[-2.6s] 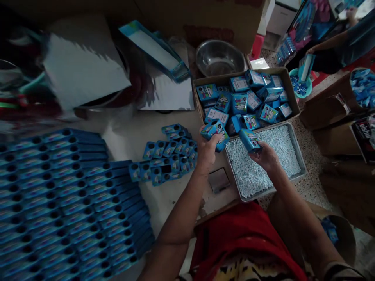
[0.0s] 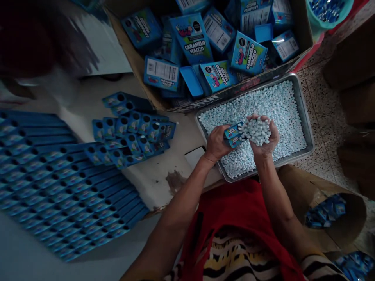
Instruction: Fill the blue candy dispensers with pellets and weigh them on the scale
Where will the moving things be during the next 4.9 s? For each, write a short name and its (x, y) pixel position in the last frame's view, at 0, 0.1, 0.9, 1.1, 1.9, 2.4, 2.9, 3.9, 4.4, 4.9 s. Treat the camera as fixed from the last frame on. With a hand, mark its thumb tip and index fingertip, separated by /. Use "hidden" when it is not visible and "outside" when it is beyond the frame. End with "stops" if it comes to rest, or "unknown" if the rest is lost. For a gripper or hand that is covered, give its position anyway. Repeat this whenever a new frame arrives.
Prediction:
blue candy dispenser: (234, 130) (235, 131) (236, 132) (232, 127) (223, 131) (234, 131) (232, 136) (219, 142) (222, 139) (221, 135)
blue candy dispenser: (237, 140) (238, 140) (239, 140) (236, 135) (226, 140) (237, 140) (236, 144) (225, 150) (227, 147) (227, 143)
left hand: (236, 143)/(231, 128) (235, 143)/(232, 128) (241, 142)/(235, 127) (239, 139)/(228, 124) (220, 145)/(219, 128) (233, 143)/(233, 126) (237, 142)/(229, 128) (229, 153)/(216, 138) (225, 152)/(216, 138) (231, 149)/(221, 131)
right hand: (272, 118)/(263, 120) (275, 116)/(262, 118) (274, 130)/(247, 133) (278, 120)/(268, 119) (252, 113)/(245, 118) (264, 116)/(246, 125) (254, 132)/(257, 125) (250, 122)/(247, 139) (240, 122)/(239, 125) (263, 111)/(255, 121)

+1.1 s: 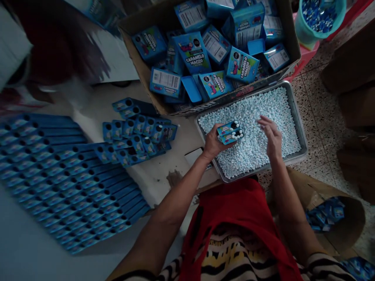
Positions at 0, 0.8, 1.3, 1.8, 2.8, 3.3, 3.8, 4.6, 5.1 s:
blue candy dispenser: (227, 130) (220, 133) (230, 133) (227, 138) (215, 143) (218, 141) (217, 137) (201, 132) (211, 128)
blue candy dispenser: (231, 137) (222, 142) (232, 142) (231, 146) (221, 151) (223, 149) (223, 145) (210, 138) (223, 133)
left hand: (234, 141)/(224, 127) (217, 147)/(216, 131) (229, 145)/(228, 129) (232, 144)/(225, 130) (224, 154)/(212, 140) (221, 153)/(213, 140) (226, 150)/(217, 134) (216, 145)/(199, 129) (218, 139)/(211, 124)
right hand: (267, 124)/(259, 123) (244, 117)/(238, 122) (251, 121)/(236, 128) (248, 134)/(251, 128) (239, 126)/(238, 141) (232, 126)/(232, 129) (254, 115)/(248, 125) (242, 134)/(242, 131) (238, 131)/(241, 129)

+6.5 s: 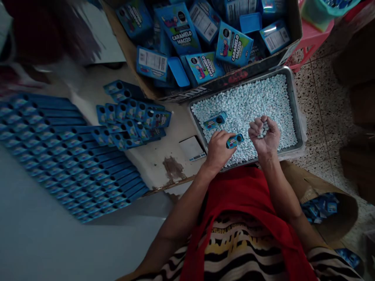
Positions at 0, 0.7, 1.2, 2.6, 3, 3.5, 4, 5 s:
blue candy dispenser: (234, 141) (221, 142) (175, 122) stops
blue candy dispenser: (215, 120) (215, 120) (215, 120) (228, 125) (225, 122) (210, 128) (211, 133) hidden
left hand: (234, 144)/(236, 136) (221, 146)/(219, 137) (181, 127)/(168, 119) (229, 129)/(226, 121) (227, 126)/(223, 118) (211, 132)/(207, 123) (216, 137)/(209, 128) unknown
right hand: (265, 116)/(265, 123) (261, 113)/(261, 125) (248, 117)/(247, 121) (231, 119)/(229, 116) (226, 125)/(227, 107) (233, 120)/(236, 112) (220, 130)/(220, 130) (207, 72)/(197, 60)

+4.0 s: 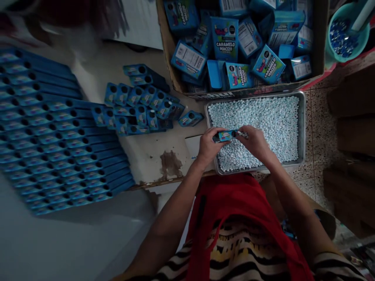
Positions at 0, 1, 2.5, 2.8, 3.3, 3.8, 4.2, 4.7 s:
blue candy dispenser: (226, 136) hidden (161, 144) stops
blue candy dispenser: hidden hidden (255, 122) (236, 137) (228, 134) (240, 125) (240, 129) (242, 130)
blue candy dispenser: hidden hidden (243, 126) (230, 146) (220, 136) (240, 135) (241, 138) (241, 139)
right hand: (238, 136)/(237, 135) (241, 83)/(233, 71) (253, 129)/(257, 121) (232, 151)/(239, 135) (260, 149)/(266, 142) unknown

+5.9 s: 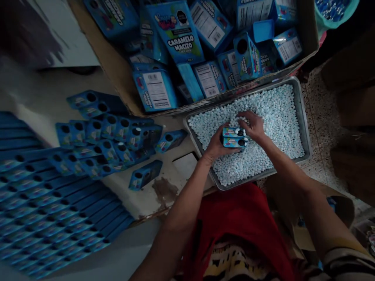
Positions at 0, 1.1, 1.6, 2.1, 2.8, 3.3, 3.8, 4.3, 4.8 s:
blue candy dispenser: (233, 132) (227, 145) (214, 141) (214, 142) (216, 135) (201, 139) (240, 158) (244, 156) (234, 163)
blue candy dispenser: (234, 142) (232, 153) (221, 148) (222, 148) (224, 142) stops
left hand: (239, 150)/(231, 123) (239, 154)/(226, 137) (229, 150)/(213, 135) (225, 152)/(213, 137) (233, 150)/(213, 128) (206, 142)/(202, 130) (245, 157)/(239, 148) (246, 157)/(247, 146) (236, 163)/(235, 156)
right hand: (237, 119)/(238, 119) (260, 137)/(238, 143) (262, 127)/(270, 121) unknown

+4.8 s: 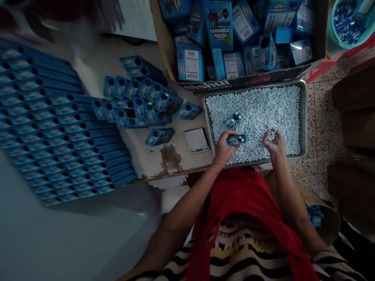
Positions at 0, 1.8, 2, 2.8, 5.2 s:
blue candy dispenser: (237, 140) (156, 160) stops
blue candy dispenser: (232, 120) (232, 120) (230, 121) (237, 126) (144, 143)
left hand: (237, 143)/(238, 136) (187, 147)/(169, 145) (234, 128)/(227, 119) (240, 130)/(238, 122) (158, 141)/(143, 145)
right hand: (275, 125)/(275, 130) (256, 110)/(257, 116) (245, 121)/(248, 123) (249, 126)/(241, 124) (191, 119)/(198, 109)

